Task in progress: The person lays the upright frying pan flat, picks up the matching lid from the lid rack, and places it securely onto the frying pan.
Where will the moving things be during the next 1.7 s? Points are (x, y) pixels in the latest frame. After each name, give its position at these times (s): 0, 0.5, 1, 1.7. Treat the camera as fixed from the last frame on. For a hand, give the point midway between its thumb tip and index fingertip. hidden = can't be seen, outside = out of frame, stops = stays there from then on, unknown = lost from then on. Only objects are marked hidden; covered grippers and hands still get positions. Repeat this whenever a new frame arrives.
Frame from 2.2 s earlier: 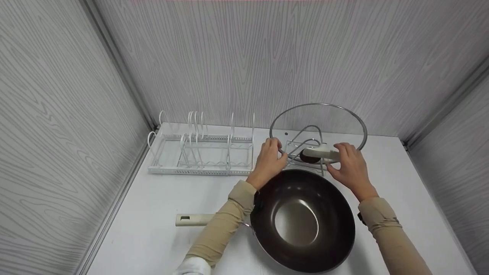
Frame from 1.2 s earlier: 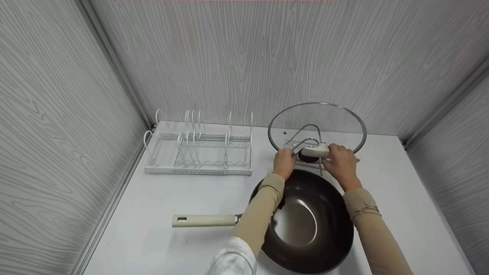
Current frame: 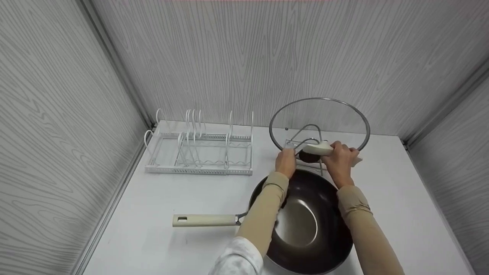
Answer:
glass pan lid with cream handle: (319, 128) (326, 122) (334, 115) (348, 106)
right hand: (324, 147) (331, 141) (338, 136) (349, 130)

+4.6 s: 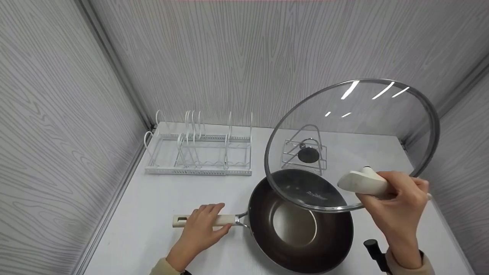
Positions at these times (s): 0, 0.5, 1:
glass pan lid with cream handle: (352, 145) (335, 161) (324, 180)
right hand: (364, 177) (358, 185) (351, 191)

